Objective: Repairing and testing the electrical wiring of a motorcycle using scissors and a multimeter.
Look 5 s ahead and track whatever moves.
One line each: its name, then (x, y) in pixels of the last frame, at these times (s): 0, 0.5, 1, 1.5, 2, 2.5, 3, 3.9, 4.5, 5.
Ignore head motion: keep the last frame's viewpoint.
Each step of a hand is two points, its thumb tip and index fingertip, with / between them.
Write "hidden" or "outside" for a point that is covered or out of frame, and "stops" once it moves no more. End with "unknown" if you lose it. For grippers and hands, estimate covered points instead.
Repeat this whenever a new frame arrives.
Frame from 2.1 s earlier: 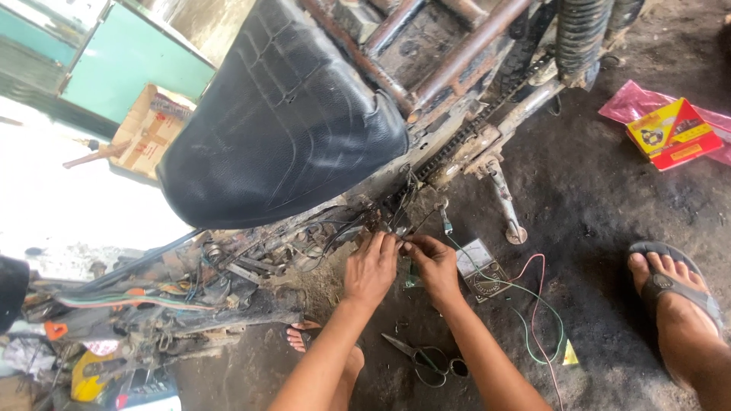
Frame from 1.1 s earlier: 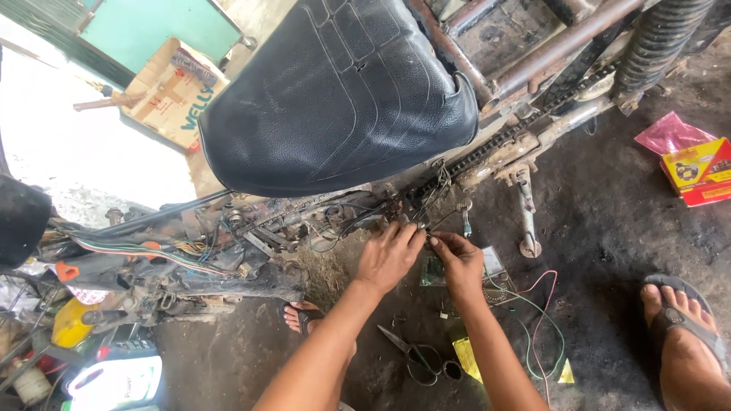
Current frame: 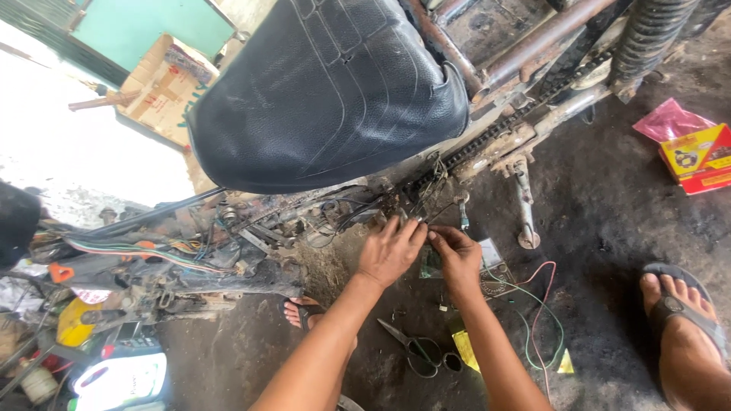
wire bundle with white connector: (424, 224) (425, 224) (427, 223) (428, 224) (426, 237) (413, 227) (428, 232) (403, 219) (413, 246) (419, 259)
small clear plastic bag: (431, 265) (431, 265) (431, 265) (431, 265) (427, 265) (426, 251) (437, 255) (421, 272) (473, 345) (473, 345)
left hand: (413, 232)/(424, 225) (426, 226)/(423, 233) (426, 219)/(424, 225) (431, 224)/(429, 232) (439, 274)/(435, 257) (421, 239)/(419, 234) (436, 241)/(436, 241) (403, 217)/(408, 227) (410, 249)/(409, 241) (414, 262)/(412, 253)
right hand: (431, 234)/(430, 230) (433, 232)/(431, 228) (437, 230)/(445, 223) (433, 233)/(440, 226) (445, 225)/(450, 222) (419, 240)/(434, 229) (439, 236)/(443, 231) (434, 248)/(428, 241) (462, 222)/(475, 234) unknown

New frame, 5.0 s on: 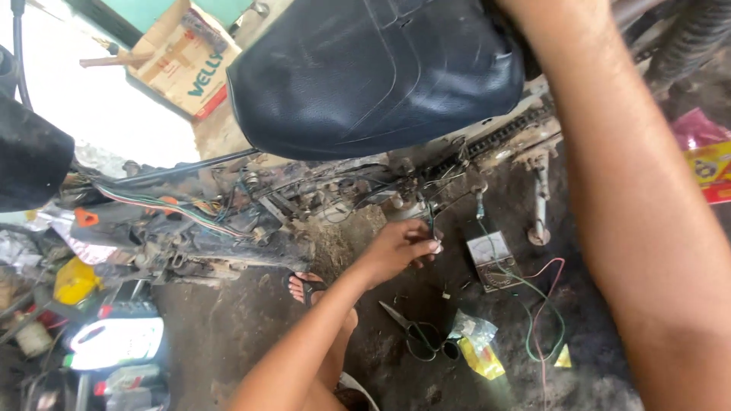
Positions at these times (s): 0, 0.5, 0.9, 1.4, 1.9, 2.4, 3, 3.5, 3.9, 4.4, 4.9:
wire bundle with white connector: (436, 243) (423, 242) (425, 231) (437, 233) (438, 233) (438, 232) (424, 232) (416, 244) (419, 254) (411, 248) (412, 250)
small black electrical module: hidden hidden (451, 261) (450, 256) (450, 253) (450, 249) (436, 246) (417, 255) (419, 263) (410, 258) (409, 258)
left hand: (432, 245)/(430, 237) (419, 244)/(421, 234) (420, 232)/(419, 223) (436, 236)/(431, 228) (440, 235)/(436, 230) (439, 232)/(439, 232) (425, 233)/(424, 232) (389, 248)/(381, 233) (388, 272)/(382, 258) (404, 255)/(404, 246) (403, 259)/(399, 248)

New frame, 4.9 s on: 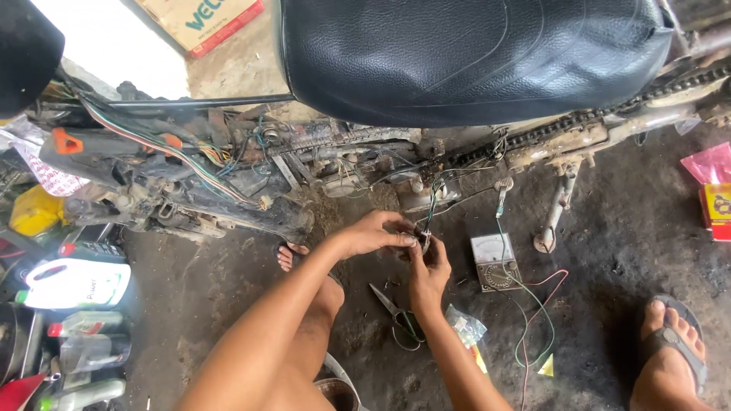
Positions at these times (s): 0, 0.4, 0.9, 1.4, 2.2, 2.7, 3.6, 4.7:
wire bundle with white connector: (425, 235) (423, 237) (429, 241) (435, 241) (446, 219) (441, 216) (438, 232) (434, 233)
small black electrical module: (420, 243) (417, 242) (416, 240) (420, 234) (430, 234) (431, 234) (416, 229) (419, 227)
left hand: (416, 243)/(410, 232) (413, 246)/(410, 229) (408, 229)/(415, 215) (415, 234)/(410, 222) (421, 223)/(424, 215) (422, 244)/(422, 223) (416, 245)/(421, 217) (404, 237)/(418, 212)
right hand: (412, 240)/(419, 235) (407, 243)/(422, 237) (406, 247)/(423, 236) (410, 245)/(432, 236) (452, 238)/(434, 240) (454, 233)/(433, 244) (428, 242)/(431, 228) (426, 250)/(440, 222)

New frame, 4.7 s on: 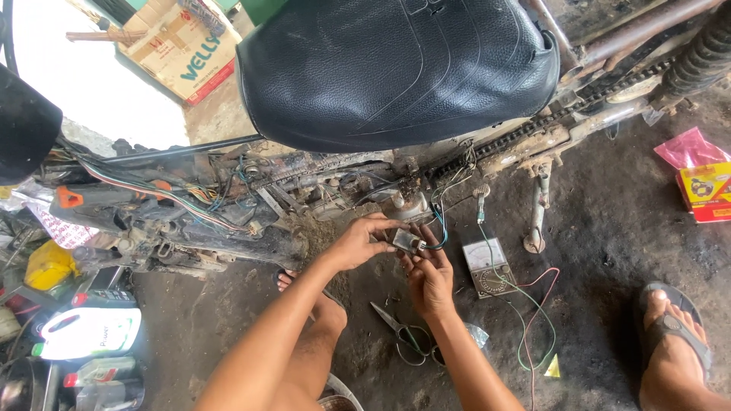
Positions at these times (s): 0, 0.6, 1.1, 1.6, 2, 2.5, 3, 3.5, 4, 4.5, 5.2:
wire bundle with white connector: (421, 244) (423, 243) (423, 248) (420, 247) (427, 245) (436, 252) (448, 252) (439, 251) (431, 251) (428, 252) (423, 255)
small black electrical module: (405, 240) (405, 239) (401, 242) (400, 248) (408, 249) (416, 264) (409, 270) hidden hidden hidden hidden
left hand: (391, 251)/(402, 226) (391, 249)/(399, 224) (400, 240)/(404, 222) (406, 257)/(407, 244) (421, 250)/(422, 250) (432, 258)/(429, 261) (421, 254)/(417, 260) (486, 248)/(478, 226) (631, 44)/(630, 24) (461, 199)/(463, 188) (432, 201)/(425, 202)
right hand: (415, 261)/(426, 233) (413, 262)/(425, 239) (421, 251)/(423, 239) (419, 247)/(420, 242) (438, 241)/(430, 243) (457, 242)/(443, 249) (473, 240)/(454, 245) (463, 227)/(453, 236) (449, 232)/(440, 240) (420, 252)/(421, 251) (440, 286)/(449, 275)

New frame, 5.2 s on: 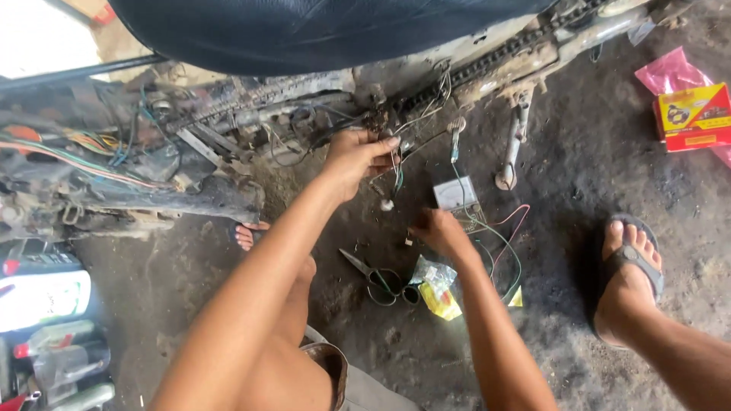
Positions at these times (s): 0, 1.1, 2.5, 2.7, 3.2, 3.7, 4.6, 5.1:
wire bundle with white connector: (388, 202) (389, 180) (389, 178) (394, 160) (386, 174) (385, 177) (393, 155) (404, 169)
roll of black electrical tape: (410, 295) (419, 169) (421, 159) (414, 162) (425, 157) (418, 143) (413, 152) (408, 141)
left hand: (395, 140)/(388, 141) (399, 154)/(397, 136) (404, 167)/(404, 162) (401, 167)/(401, 164) (387, 155)/(386, 147) (393, 155)/(392, 147) (404, 167)/(398, 158) (410, 164)/(398, 141)
right hand: (409, 231)/(418, 219) (420, 193)/(426, 181) (414, 187)/(413, 175) (411, 185)/(412, 178) (430, 176)/(422, 182) (419, 158)/(415, 161) (426, 168)/(421, 161) (426, 156)/(426, 156)

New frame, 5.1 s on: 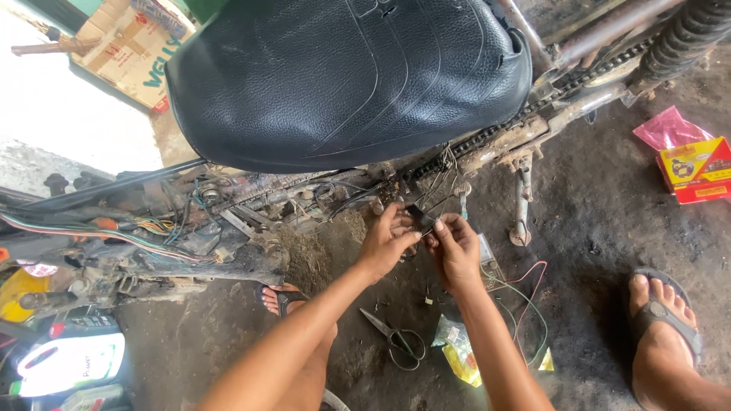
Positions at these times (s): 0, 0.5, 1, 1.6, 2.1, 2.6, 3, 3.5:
wire bundle with white connector: (418, 235) (412, 242) (425, 224) (429, 228) (434, 229) (431, 239) stops
roll of black electrical tape: (418, 216) (430, 220) (438, 230) hidden hidden hidden hidden hidden
left hand: (423, 232)/(412, 210) (424, 219)/(421, 207) (424, 228)/(423, 225) (426, 225)/(426, 220) (431, 235)/(430, 226) (408, 220)/(407, 204) (428, 219)/(421, 207) (431, 213)/(420, 196)
right hand: (439, 223)/(438, 223) (438, 228)/(438, 226) (430, 232)/(435, 233) (434, 252)/(442, 260) (444, 226)/(449, 230) (446, 230)/(449, 231) (451, 226)/(454, 228) (442, 229)/(443, 226)

